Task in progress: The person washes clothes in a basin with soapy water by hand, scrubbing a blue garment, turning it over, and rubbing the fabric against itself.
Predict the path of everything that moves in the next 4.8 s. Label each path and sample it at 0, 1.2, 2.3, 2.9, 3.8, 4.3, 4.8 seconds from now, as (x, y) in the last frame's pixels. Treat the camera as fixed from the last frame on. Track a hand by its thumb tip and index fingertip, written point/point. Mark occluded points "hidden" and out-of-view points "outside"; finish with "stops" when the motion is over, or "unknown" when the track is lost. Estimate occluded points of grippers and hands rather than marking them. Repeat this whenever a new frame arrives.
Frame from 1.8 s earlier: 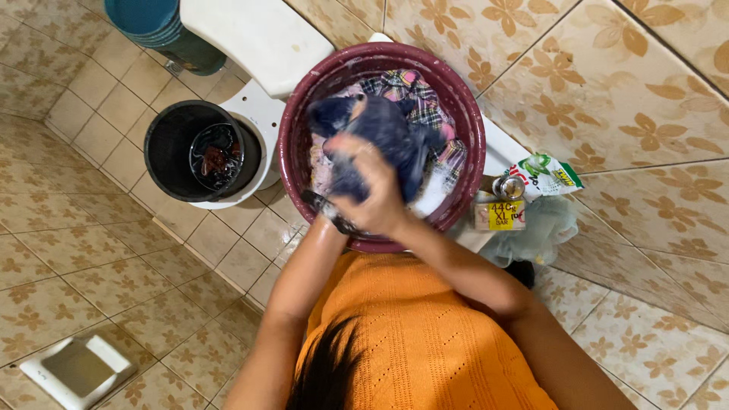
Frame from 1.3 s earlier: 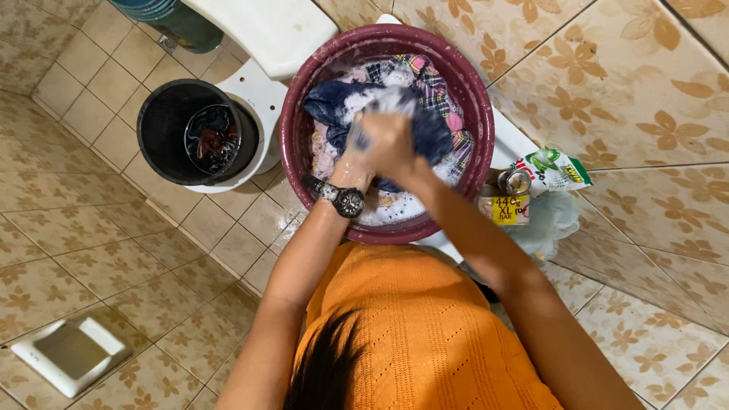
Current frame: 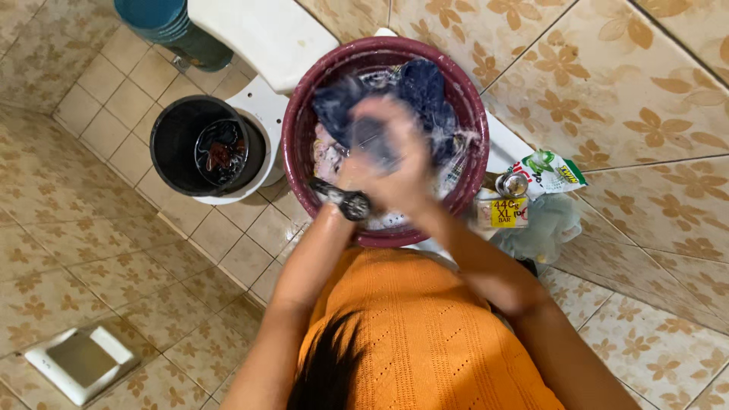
dark blue garment: (385, 114) (372, 102) (385, 117) (353, 121) (377, 169) (390, 148) (384, 146)
left hand: (329, 116)/(342, 99) (245, 87)/(289, 50) (379, 132)/(393, 134) (354, 146)/(360, 125) (386, 138)/(396, 143) (316, 118)/(363, 116) (318, 106)/(351, 95)
right hand: (365, 159)/(375, 126) (449, 147)/(451, 102) (379, 138)/(391, 155) (393, 154)/(412, 116) (335, 208)/(359, 201) (486, 146)/(491, 118) (413, 163)/(418, 150)

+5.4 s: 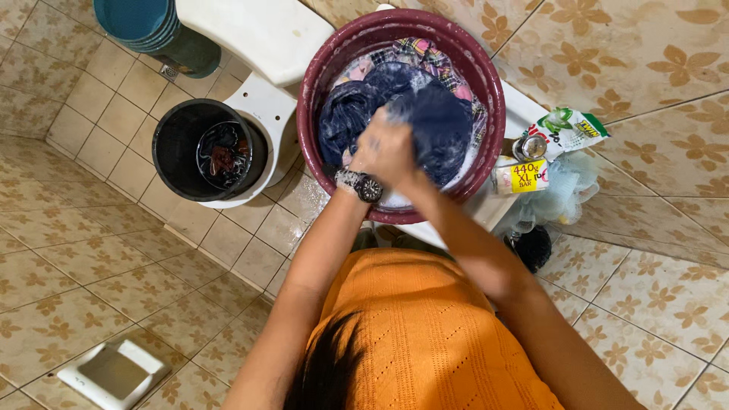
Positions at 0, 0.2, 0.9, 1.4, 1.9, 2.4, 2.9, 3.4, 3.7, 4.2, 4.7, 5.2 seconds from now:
dark blue garment: (396, 117) (395, 118) (390, 107) (390, 113) (389, 118) (394, 104) (397, 119) (394, 122) (387, 127) (369, 87) (388, 134) (383, 136)
left hand: (388, 97)/(401, 92) (395, 97)/(406, 92) (371, 94)/(383, 99) (352, 97)/(356, 77) (406, 113)/(414, 90) (294, 79)/(376, 95) (370, 99)/(383, 99) (397, 113)/(411, 112) (388, 116)/(401, 117) (375, 104)/(378, 89) (363, 127)/(380, 108) (395, 136)/(399, 106)
right hand: (372, 133)/(377, 138) (377, 130)/(376, 136) (424, 92)/(447, 73) (424, 133)/(427, 106) (376, 159)/(376, 159) (415, 154)/(441, 121) (359, 162)/(372, 133) (363, 160)/(365, 172) (417, 87)/(428, 101) (410, 135)/(439, 94) (341, 172)/(352, 143) (353, 172)/(363, 173)

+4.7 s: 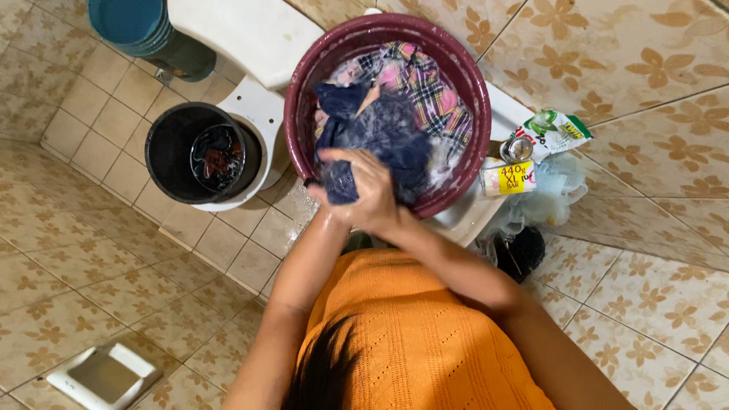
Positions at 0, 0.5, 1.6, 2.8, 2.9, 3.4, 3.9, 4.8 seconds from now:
dark blue garment: (378, 139) (373, 142) (358, 105) (375, 121) (383, 106) (374, 122) (370, 121) (356, 85)
left hand: (354, 132)/(372, 113) (386, 141)/(389, 111) (323, 86)/(340, 84) (407, 135)/(405, 135) (394, 118)/(402, 111) (359, 80)/(377, 77) (375, 107)/(391, 106) (243, 62)/(328, 47)
right hand: (330, 178)/(342, 149) (344, 177)/(353, 178) (419, 125)/(419, 101) (420, 99)/(466, 31) (403, 130)/(444, 68) (382, 151)/(404, 116) (349, 144)/(359, 144) (424, 147)/(419, 126)

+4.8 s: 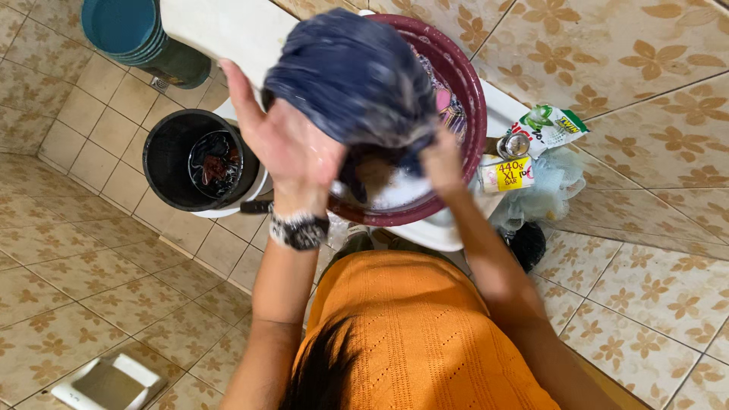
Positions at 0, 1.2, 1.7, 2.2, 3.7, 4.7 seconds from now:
dark blue garment: (353, 85) (368, 107) (337, 87) (364, 118) (372, 85) (376, 106)
left hand: (241, 66)/(324, 48) (411, 147)/(407, 143) (279, 86)/(299, 71) (364, 117)/(374, 110) (346, 73)/(349, 56) (354, 83)/(360, 97)
right hand: (423, 145)/(417, 125) (396, 62)/(410, 58) (417, 105)/(416, 102) (383, 123)/(388, 122) (414, 141)/(418, 118) (392, 131)/(419, 86)

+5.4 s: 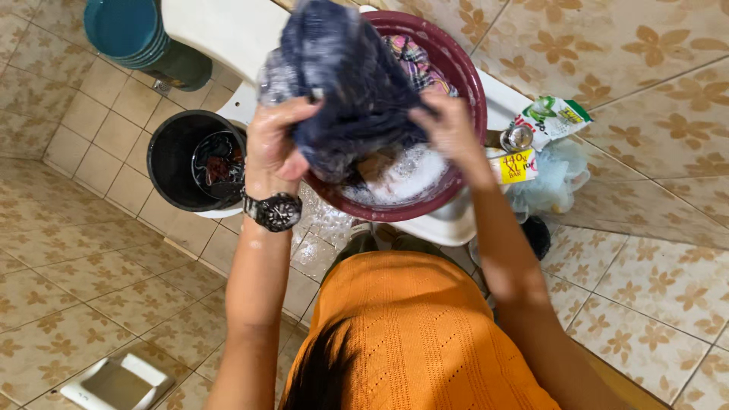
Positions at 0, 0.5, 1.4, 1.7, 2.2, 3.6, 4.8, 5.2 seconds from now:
dark blue garment: (347, 91) (376, 122) (380, 99) (374, 119) (378, 98) (362, 108) (374, 124) (375, 108)
left hand: (305, 105)/(302, 73) (380, 103)/(391, 93) (320, 55)/(350, 43) (282, 73)/(312, 73) (298, 102)/(313, 92) (401, 145)/(381, 111) (319, 160)/(306, 159) (345, 133)/(338, 130)
right hand: (415, 111)/(414, 95) (347, 139)/(352, 133) (385, 162)/(395, 121) (485, 127)/(478, 123) (410, 167)/(423, 139) (405, 107)/(407, 77) (440, 158)/(443, 147) (375, 158)/(377, 134)

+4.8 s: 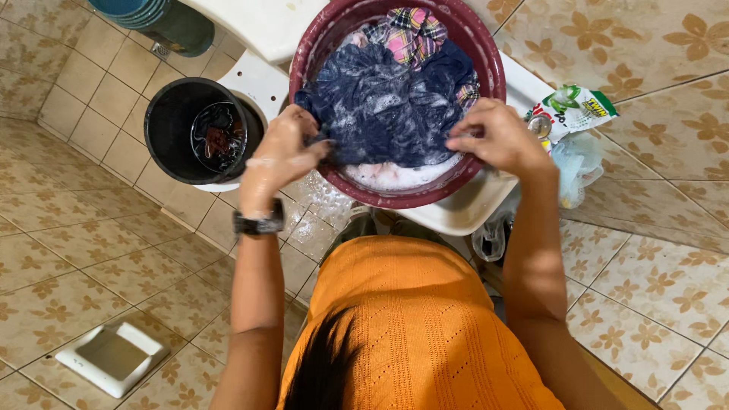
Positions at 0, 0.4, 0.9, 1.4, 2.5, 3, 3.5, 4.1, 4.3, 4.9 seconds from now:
dark blue garment: (385, 108) (387, 92) (386, 100) (388, 103) (388, 101) (376, 104) (377, 107) (398, 95) (409, 103) (390, 80)
left hand: (325, 144)/(311, 142) (354, 117)/(347, 113) (368, 110)/(376, 116) (383, 88)/(396, 85) (359, 93)/(340, 52) (396, 107)/(399, 98) (385, 100)/(401, 107) (361, 153)/(361, 108) (372, 141)/(372, 92) (327, 56)/(323, 35)
right hand: (451, 148)/(455, 137) (383, 144)/(387, 119) (338, 172)/(351, 158) (361, 127)/(366, 137) (429, 111)/(435, 117) (373, 96)/(384, 111) (431, 69)/(435, 71) (429, 124)/(416, 106) (475, 85)/(469, 85) (443, 133)/(433, 106)

